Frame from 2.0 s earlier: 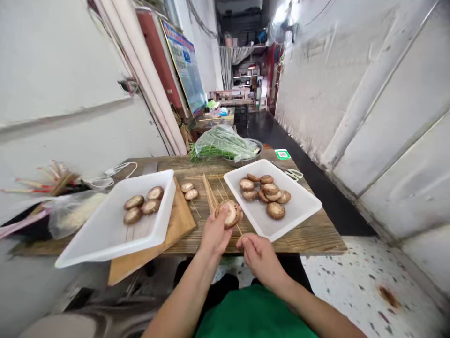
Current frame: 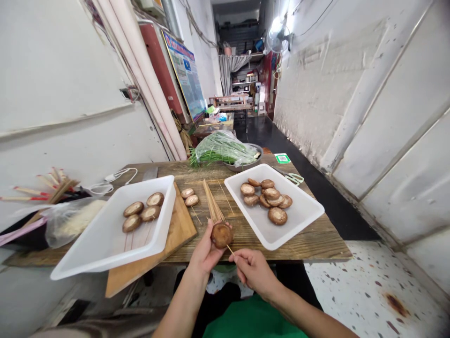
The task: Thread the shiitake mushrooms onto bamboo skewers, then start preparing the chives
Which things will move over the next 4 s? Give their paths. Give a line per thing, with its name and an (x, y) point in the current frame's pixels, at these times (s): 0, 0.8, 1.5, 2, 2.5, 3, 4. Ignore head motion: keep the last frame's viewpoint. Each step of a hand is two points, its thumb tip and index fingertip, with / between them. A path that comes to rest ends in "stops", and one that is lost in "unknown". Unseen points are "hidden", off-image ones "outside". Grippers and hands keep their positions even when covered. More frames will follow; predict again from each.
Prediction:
large shiitake mushroom: (221, 235) (225, 230) (207, 238) (200, 242) (204, 242) (237, 227) (308, 219)
bamboo skewer: (231, 250) (233, 246) (216, 254) (216, 272) (219, 273) (252, 272) (311, 226)
left hand: (214, 220)/(221, 221) (219, 225)/(221, 220) (205, 230)/(209, 225) (199, 235)/(199, 231) (204, 235)/(202, 231) (233, 217)/(237, 213) (281, 194)/(280, 191)
right hand: (232, 254)/(228, 263) (235, 253)/(230, 259) (221, 253)/(221, 269) (225, 224)/(227, 223) (225, 226)/(228, 224) (245, 256)/(239, 256) (313, 235)/(305, 246)

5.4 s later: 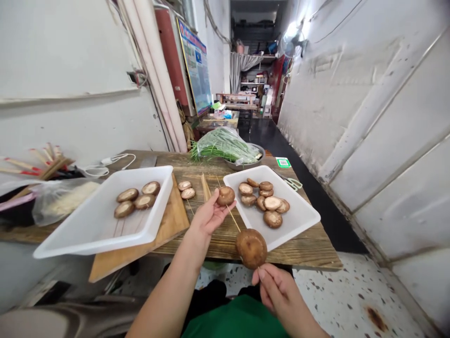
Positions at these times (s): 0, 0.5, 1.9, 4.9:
large shiitake mushroom: (251, 248) (249, 249) (251, 246) (202, 233)
bamboo skewer: (243, 238) (241, 239) (246, 238) (211, 254)
left hand: (219, 191)/(222, 191) (218, 194)/(222, 193) (226, 197)/(229, 196) unknown
right hand: (259, 269)/(255, 288) (256, 268)/(252, 287) (258, 264)/(251, 279) (208, 264)/(201, 277)

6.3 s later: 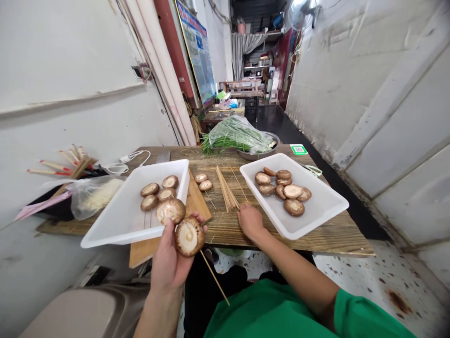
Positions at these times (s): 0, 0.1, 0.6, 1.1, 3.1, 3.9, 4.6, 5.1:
large shiitake mushroom: (189, 237) (192, 236) (214, 229) (235, 220) (226, 235) (231, 228) (234, 221) (229, 215)
smaller shiitake mushroom: (171, 212) (174, 213) (202, 208) (227, 201) (217, 212) (224, 207) (233, 194) (218, 191)
bamboo skewer: (208, 265) (211, 263) (227, 253) (244, 244) (235, 265) (237, 255) (233, 253) (240, 243)
bamboo skewer: hidden hidden (238, 207) (247, 215) hidden (244, 209) (248, 213) (264, 210)
left hand: (174, 220)/(189, 212) (178, 221)/(192, 214) (206, 214)/(213, 209) (232, 206)/(238, 206) (221, 220)/(225, 215) (227, 214)/(236, 212) (230, 201)/(242, 198) (224, 201)/(226, 194)
right hand: (239, 213)/(242, 212) (239, 213)/(242, 212) (244, 217)/(247, 220) (254, 227)/(252, 233) unknown

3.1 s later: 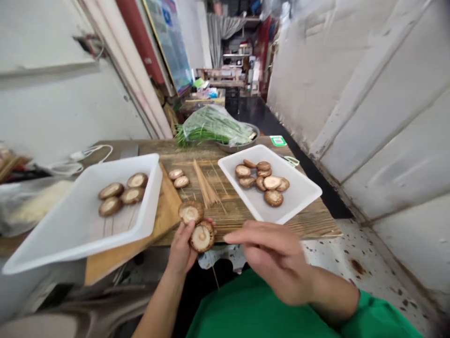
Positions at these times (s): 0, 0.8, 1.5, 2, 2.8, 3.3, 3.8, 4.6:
large shiitake mushroom: (202, 237) (208, 227) (209, 221) (203, 215) (188, 209) (190, 204) (186, 203) (192, 202)
smaller shiitake mushroom: (191, 212) (200, 206) (207, 191) (189, 190) (168, 193) (169, 187) (163, 187) (169, 184)
bamboo skewer: (212, 267) (215, 255) (208, 256) (215, 244) (209, 225) (215, 223) (214, 223) (219, 223)
bamboo skewer: hidden (223, 205) (223, 211) (237, 207) (209, 236) (206, 233) (208, 233) (212, 231)
left hand: (195, 220)/(200, 214) (204, 213)/(214, 210) (204, 200)/(218, 195) (196, 200)/(200, 192) (176, 198)/(175, 188) (174, 193)/(177, 183) (167, 191)/(175, 183) (176, 191)/(176, 181)

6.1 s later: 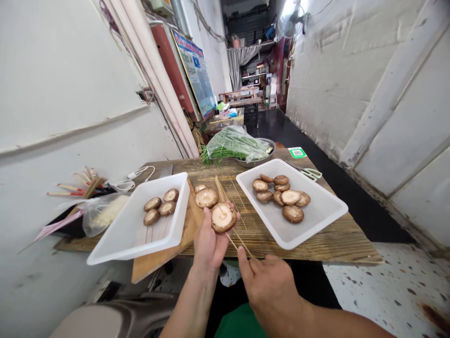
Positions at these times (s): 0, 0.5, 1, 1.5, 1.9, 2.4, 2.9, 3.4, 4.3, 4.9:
large shiitake mushroom: (223, 217) (225, 217) (230, 225) (231, 241) (235, 252) (236, 254) (236, 257) (233, 256) (236, 255) (231, 255)
smaller shiitake mushroom: (207, 198) (208, 198) (213, 205) (209, 221) (211, 226) (211, 229) (213, 230) (214, 228) (218, 227) (213, 226)
bamboo skewer: (239, 239) (241, 241) (246, 239) (251, 249) (260, 262) (262, 264) (261, 266) (256, 268) (257, 268) (251, 265)
bamboo skewer: (231, 241) (233, 242) (247, 241) (249, 256) (257, 270) (259, 273) (258, 277) (253, 278) (255, 281) (248, 278)
left hand: (209, 207)/(223, 201) (212, 209)/(225, 201) (189, 208)/(209, 199) (196, 208)/(212, 202) (202, 213)/(215, 209) (202, 211)/(214, 209) (208, 213)/(219, 212) (205, 211)/(219, 212) (216, 211)/(226, 212) (211, 210)/(224, 213)
right hand: (251, 262)/(240, 252) (252, 259)/(240, 250) (258, 248)/(245, 244) (262, 260)/(254, 261) (272, 275)/(265, 274) (278, 281)/(268, 272) (276, 284)/(267, 275) (266, 283)/(258, 281) (269, 281)/(261, 286) (259, 277)/(256, 288)

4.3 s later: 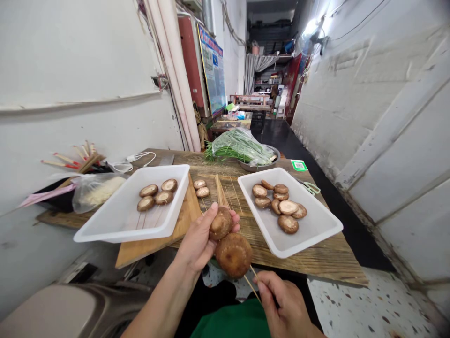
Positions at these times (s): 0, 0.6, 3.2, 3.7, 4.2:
large shiitake mushroom: (233, 254) (229, 253) (222, 255) (219, 271) (236, 240)
smaller shiitake mushroom: (219, 223) (214, 222) (210, 223) (209, 236) (221, 212)
bamboo skewer: (252, 270) (247, 266) hidden hidden (248, 253)
bamboo skewer: (249, 283) (243, 279) hidden hidden (246, 257)
left hand: (220, 207)/(229, 210) (215, 206)/(226, 211) (210, 206)/(219, 210) (208, 212)/(217, 217) (201, 220)/(215, 208)
right hand: (263, 285)/(254, 289) (254, 279)/(249, 290) unknown

